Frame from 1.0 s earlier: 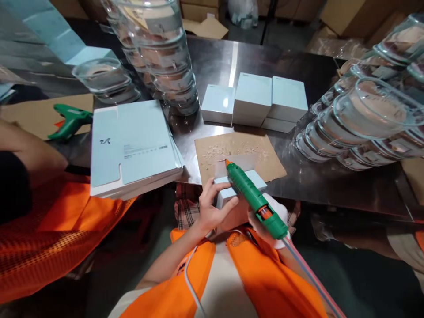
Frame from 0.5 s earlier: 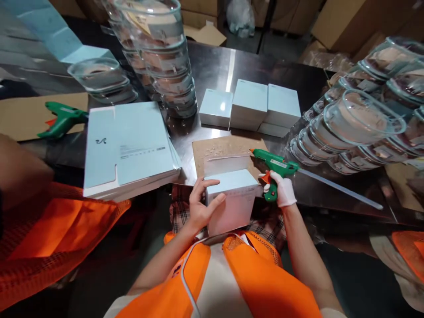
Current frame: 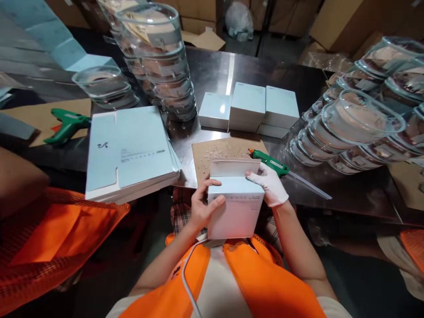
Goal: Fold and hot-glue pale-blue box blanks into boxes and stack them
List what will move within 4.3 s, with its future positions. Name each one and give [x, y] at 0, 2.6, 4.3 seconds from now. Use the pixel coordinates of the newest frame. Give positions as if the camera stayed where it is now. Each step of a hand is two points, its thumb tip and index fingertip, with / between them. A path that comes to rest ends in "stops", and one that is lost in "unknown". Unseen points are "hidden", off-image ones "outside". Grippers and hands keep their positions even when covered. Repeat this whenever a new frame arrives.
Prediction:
pale-blue carton: [235, 201] [214, 100] [214, 100]
pale-blue carton: [129, 148] [119, 148] [243, 206]
left hand: [223, 195]/[216, 185] [79, 144]/[71, 150] [225, 226]/[220, 206]
right hand: [244, 171]/[242, 166] [255, 181]/[252, 172] unknown

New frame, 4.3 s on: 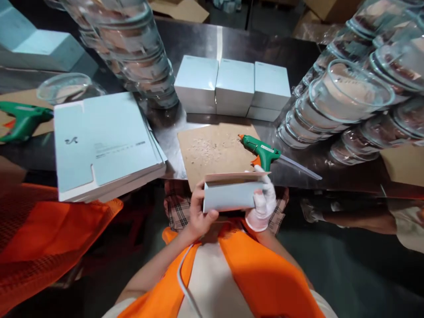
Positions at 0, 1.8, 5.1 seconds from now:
green hot glue gun: [261, 151] [274, 177] [285, 167]
pale-blue carton: [233, 193] [225, 184] [278, 129]
left hand: [215, 216]/[209, 196] [219, 186]/[214, 178] [259, 158]/[244, 114]

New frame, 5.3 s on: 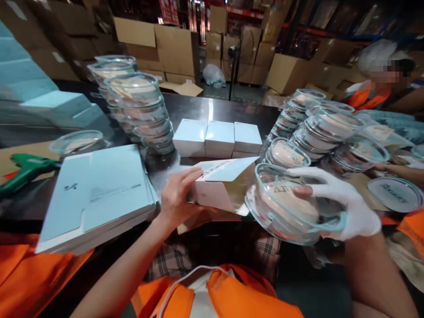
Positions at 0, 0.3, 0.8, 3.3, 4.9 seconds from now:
green hot glue gun: [256, 199] [256, 199] [256, 199] [244, 188] hidden
pale-blue carton: [222, 184] [224, 196] [205, 201] [208, 225] [222, 193]
round clear lidded container: [290, 204] [240, 192] [209, 205] hidden hidden
left hand: [214, 201]/[202, 171] [216, 229]/[198, 190] [191, 230]/[192, 209] [199, 221]/[195, 213] [178, 185]/[170, 169]
right hand: [310, 231]/[291, 190] [255, 180]/[250, 158] [222, 200]/[218, 189] [246, 187]/[247, 200] [233, 218]/[230, 206]

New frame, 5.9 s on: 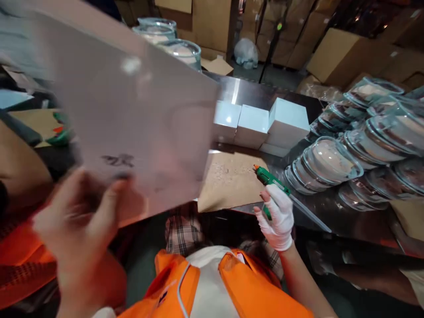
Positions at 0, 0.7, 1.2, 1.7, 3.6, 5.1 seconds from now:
green hot glue gun: [270, 181] [270, 181] [270, 181] [270, 181] [279, 195] [277, 186]
pale-blue carton: [132, 119] [203, 231] [236, 211] [246, 219] [231, 216] [240, 194]
left hand: [123, 177]/[113, 183] [198, 241]/[202, 210] [211, 227]/[208, 211] unknown
right hand: [260, 208]/[263, 196] [232, 245]/[220, 249] [256, 230]/[268, 196] [264, 216]/[273, 203] [267, 202]/[263, 205] [261, 227]/[257, 223]

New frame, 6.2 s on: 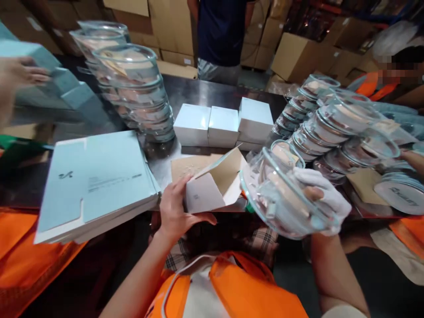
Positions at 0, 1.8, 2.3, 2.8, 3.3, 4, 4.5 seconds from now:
green hot glue gun: [250, 207] [272, 178] [263, 188] [254, 197] [241, 178] [240, 183] [240, 183]
pale-blue carton: [215, 184] [207, 212] [215, 208] [210, 212] [213, 212] [205, 223] [203, 192]
left hand: [214, 212]/[188, 177] [198, 214]/[192, 206] [213, 212]/[209, 205] [204, 212]/[200, 206] [202, 214]/[197, 205] [200, 214]/[200, 211] [160, 178]/[163, 166]
right hand: [306, 217]/[296, 185] [259, 195]/[263, 197] unknown

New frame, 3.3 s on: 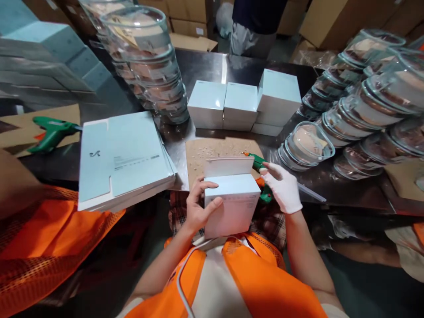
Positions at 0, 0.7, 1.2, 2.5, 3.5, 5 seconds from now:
green hot glue gun: [260, 165] [261, 170] [261, 170] [261, 170] [261, 170] [290, 165]
pale-blue carton: [231, 199] [224, 209] [222, 178] [242, 90] stops
pale-blue carton: [124, 159] [124, 159] [124, 159] [100, 142] [193, 221] [225, 195]
left hand: [220, 199]/[214, 190] [218, 199]/[217, 196] [179, 161]/[180, 150] [78, 154]/[32, 148] [202, 232]/[200, 204] [215, 203]/[209, 193]
right hand: [259, 171]/[260, 169] [239, 201]/[232, 194] [243, 197]/[236, 197] [243, 121]/[259, 91] [236, 226]/[219, 218] [276, 181]/[286, 184]

